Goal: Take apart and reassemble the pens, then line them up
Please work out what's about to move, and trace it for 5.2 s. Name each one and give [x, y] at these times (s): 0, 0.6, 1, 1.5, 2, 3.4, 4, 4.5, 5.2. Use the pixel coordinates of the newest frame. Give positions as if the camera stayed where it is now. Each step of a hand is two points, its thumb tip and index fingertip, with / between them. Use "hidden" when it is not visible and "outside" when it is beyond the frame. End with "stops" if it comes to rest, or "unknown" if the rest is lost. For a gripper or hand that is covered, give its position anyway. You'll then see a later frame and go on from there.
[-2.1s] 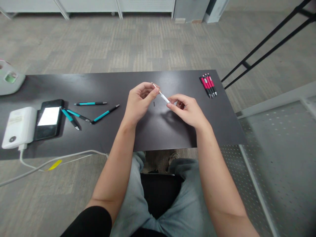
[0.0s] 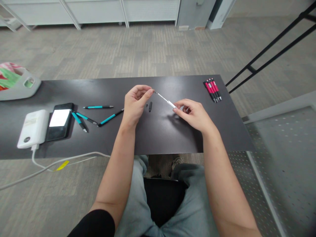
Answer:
black pen grip section: [151, 107] [151, 107] [150, 106] [150, 106] [148, 90] [157, 94] [163, 97] [163, 98] [165, 100]
small metal pen spring: [154, 91] [156, 93] [161, 95] [161, 93] [159, 96] hidden hidden hidden hidden
left hand: [156, 89]/[149, 90] [159, 91]/[151, 92] [160, 101]/[157, 95] [153, 106]/[154, 105] [148, 84]/[144, 84] [157, 88]/[149, 90] [164, 96]/[157, 95] [166, 96]/[157, 96] [166, 98]/[158, 98]
right hand: [172, 111]/[171, 109] [171, 111]/[171, 109] [171, 110]/[170, 108] [173, 110]/[171, 108] [172, 111]/[171, 110] [170, 110]/[169, 108] [177, 99]/[176, 104] [173, 100]/[174, 106] [169, 103]/[170, 108]

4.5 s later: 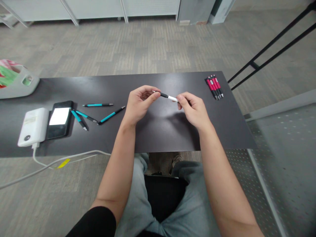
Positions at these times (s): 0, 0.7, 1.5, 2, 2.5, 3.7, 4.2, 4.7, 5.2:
silver pen tip cone: hidden hidden hidden hidden hidden hidden [153, 93] [159, 95] [158, 95]
left hand: [167, 93]/[157, 94] [167, 96]/[159, 95] [168, 97]/[161, 96] [167, 96]/[161, 96] [166, 95]/[159, 95] [156, 98]/[151, 90] [156, 92]/[151, 93] [163, 97]/[157, 96] [165, 97]/[157, 90]
right hand: [174, 97]/[175, 104] [169, 100]/[171, 105] [167, 102]/[169, 106] [166, 102]/[168, 105] [166, 103]/[167, 101] [166, 99]/[167, 102] [167, 102]/[171, 103] [168, 102]/[171, 103] [169, 100]/[169, 104]

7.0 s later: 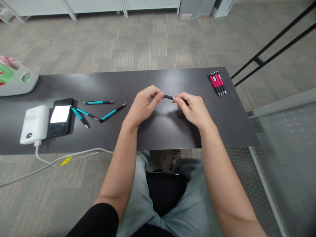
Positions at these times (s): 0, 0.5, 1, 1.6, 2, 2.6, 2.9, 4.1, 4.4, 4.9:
white pen with black trim: [174, 99] [176, 99] [185, 98] [186, 95] [190, 82] [211, 83] [210, 82] [210, 85] stops
black pen grip section: [168, 97] [170, 97] [177, 100] [179, 103] [186, 99] hidden hidden [214, 93] stops
left hand: [169, 92]/[161, 101] [171, 93]/[162, 103] [175, 102]/[168, 108] [178, 111]/[173, 114] [176, 104]/[175, 107] [173, 106]/[173, 110] [172, 105]/[173, 110] [170, 105]/[172, 108] [159, 96]/[160, 98] [94, 101]/[96, 97]
right hand: [171, 99]/[173, 104] [173, 99]/[173, 103] [182, 97]/[189, 89] [179, 86]/[188, 74] [181, 89]/[182, 88] [211, 88]/[213, 91] [211, 87]/[213, 90] [239, 76]/[241, 87] [166, 97]/[174, 103] [155, 107]/[160, 112]

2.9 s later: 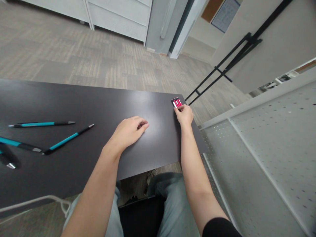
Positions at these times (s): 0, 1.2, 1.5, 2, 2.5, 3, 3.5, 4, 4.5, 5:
teal and black pen: [16, 144] [16, 144] [16, 144] [18, 142] [20, 140] [28, 135] [34, 132] [42, 130] [40, 130] [28, 120]
teal and black pen: [4, 158] [4, 158] [4, 158] outside outside [13, 148] [27, 145] [37, 145] [35, 146] [26, 141]
teal and black pen: [42, 124] [42, 124] [42, 124] [42, 124] [42, 124] [44, 123] [48, 122] [50, 119] stops
black pen grip section: [27, 147] [27, 147] [27, 147] [33, 146] [38, 144] [35, 145] [42, 143] [44, 143] [46, 144] [48, 129]
silver pen tip cone: [37, 149] [37, 149] [37, 149] [43, 147] [49, 145] [41, 150] [47, 148] [47, 149] [49, 150] [57, 133]
left hand: [147, 124]/[148, 128] [145, 124]/[147, 127] [134, 116]/[135, 117] [35, 121]/[40, 116] [2, 135]/outside [16, 136]/[12, 123] [22, 133]/[26, 124] [39, 125]/[40, 112] [43, 123]/[42, 114] [25, 106]/[12, 94]
right hand: [175, 108]/[177, 110] [191, 103]/[193, 110] [142, 118]/[149, 122] [130, 126]/[136, 131] [134, 125]/[140, 129] [133, 125]/[140, 128] [133, 125]/[139, 128] [132, 126]/[138, 128] [132, 125]/[138, 127] [130, 126]/[137, 128]

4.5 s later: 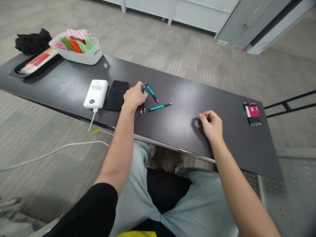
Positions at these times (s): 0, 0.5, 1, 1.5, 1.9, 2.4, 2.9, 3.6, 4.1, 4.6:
teal and black pen: [144, 97] [151, 89] [186, 92] [238, 111] [247, 114] [244, 116] [244, 117] [233, 116] [235, 116] [236, 116]
black pen grip section: [144, 107] [156, 98] [190, 101] [249, 116] [247, 110] [243, 112] [241, 111] [230, 109] [230, 110] [234, 110]
silver pen tip cone: [144, 111] [159, 102] [192, 108] [254, 120] hidden hidden hidden [227, 104] hidden hidden
left hand: [145, 94]/[145, 88] [150, 81]/[146, 73] [187, 77]/[176, 75] [225, 99]/[212, 99] [235, 98]/[233, 100] [234, 98]/[225, 108] [233, 97]/[227, 105] [222, 95]/[216, 99] [190, 107]/[191, 107] [213, 107]/[210, 102]
right hand: [199, 115]/[202, 118] [197, 114]/[201, 118] [192, 115]/[195, 118] [230, 104]/[213, 101] [237, 108]/[219, 119] [231, 111]/[218, 117] [224, 111]/[218, 111] [218, 109]/[213, 111] [226, 111]/[216, 116] [229, 112]/[213, 116]

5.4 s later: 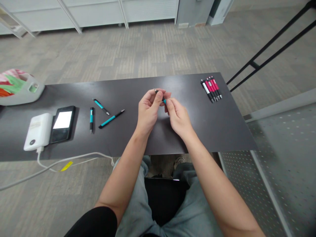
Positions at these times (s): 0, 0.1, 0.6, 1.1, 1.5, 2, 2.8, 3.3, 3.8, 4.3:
teal and black pen: [165, 101] [166, 102] [165, 102] [168, 105] [168, 105] [176, 107] [176, 108] [187, 105] [185, 106] [182, 107]
black pen grip section: [159, 95] [158, 94] [160, 96] [159, 96] [157, 96] [148, 97] hidden hidden [153, 105] [153, 105]
thin white ink refill: hidden hidden hidden hidden hidden [165, 99] [166, 103] [174, 98] [170, 100] [168, 100]
left hand: [164, 86]/[162, 93] [164, 86]/[161, 94] [165, 86]/[160, 94] [165, 86]/[159, 94] [161, 84]/[157, 92] [151, 94]/[147, 93] [168, 97]/[161, 99] [160, 105]/[157, 104] [161, 107]/[159, 107] [172, 99]/[164, 100]
right hand: [163, 99]/[161, 106] [160, 101]/[161, 103] [160, 101]/[161, 107] [158, 104]/[162, 103] [158, 104]/[163, 103] [167, 104]/[167, 106] [166, 105]/[166, 107] [178, 102]/[177, 103] [175, 104]/[174, 106] [170, 105]/[170, 105]

